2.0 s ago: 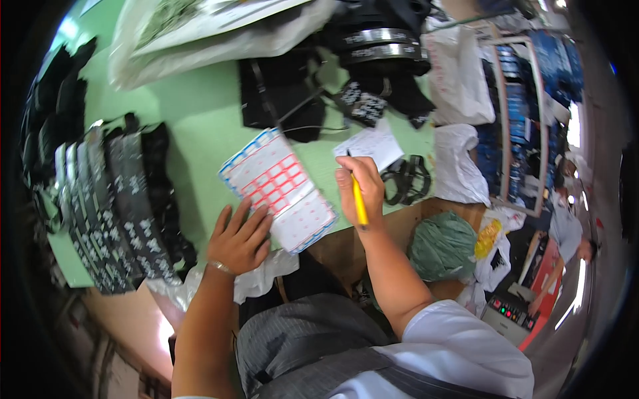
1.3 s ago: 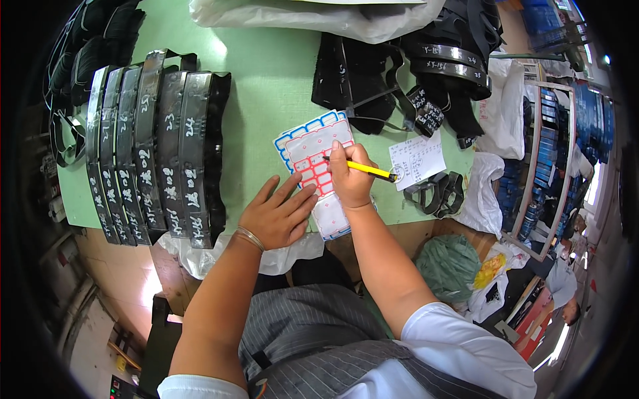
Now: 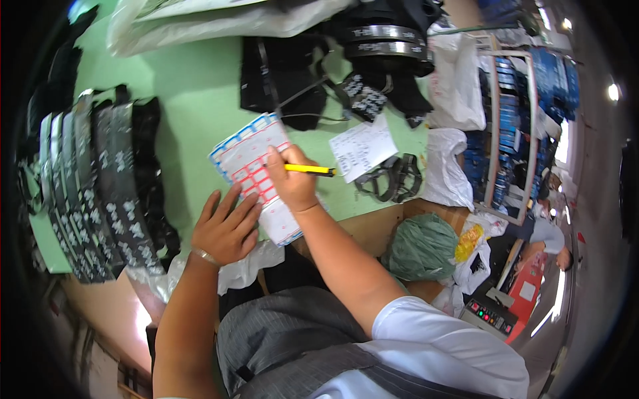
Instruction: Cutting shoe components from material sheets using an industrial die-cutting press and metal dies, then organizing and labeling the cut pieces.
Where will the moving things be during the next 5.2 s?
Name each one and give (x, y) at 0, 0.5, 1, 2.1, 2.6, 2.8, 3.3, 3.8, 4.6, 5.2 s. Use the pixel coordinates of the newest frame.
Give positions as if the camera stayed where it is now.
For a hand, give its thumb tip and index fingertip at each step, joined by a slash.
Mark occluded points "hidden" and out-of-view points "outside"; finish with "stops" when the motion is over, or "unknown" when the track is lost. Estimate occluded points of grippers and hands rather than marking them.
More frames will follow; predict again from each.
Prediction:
yellow and black pen: (301, 169) (300, 168) (301, 169) (307, 161) (306, 162) (312, 160) (315, 162) (314, 162) (321, 156) (310, 164)
right hand: (269, 151)/(279, 166) (266, 151)/(279, 165) (268, 150)/(282, 165) (278, 141)/(291, 160) (277, 143)/(289, 161) (283, 139)/(294, 158) (285, 143)/(295, 161) (286, 142)/(297, 162) (288, 139)/(296, 159) (280, 144)/(290, 162)

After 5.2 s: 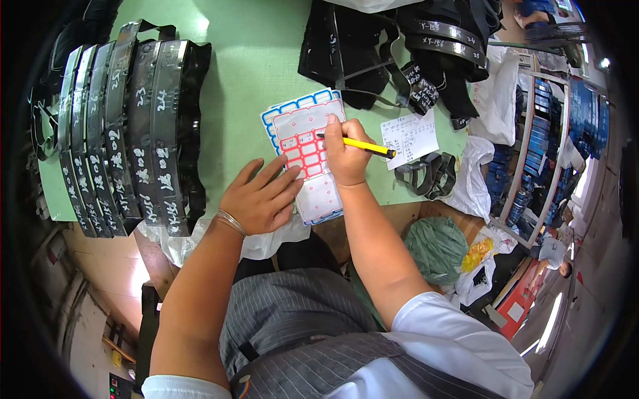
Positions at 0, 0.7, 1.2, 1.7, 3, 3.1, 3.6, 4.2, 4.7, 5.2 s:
yellow and black pen: (356, 144) (357, 145) (358, 144) (357, 145) (369, 144) (370, 142) (372, 144) stops
right hand: (329, 118)/(336, 138) (331, 119)/(337, 139) (331, 119)/(338, 139) (332, 119)/(338, 139) (345, 116)/(350, 137) (345, 117)/(350, 137) (347, 117)/(351, 137) (347, 116)/(351, 136) (348, 117)/(351, 136) (354, 114)/(355, 134)

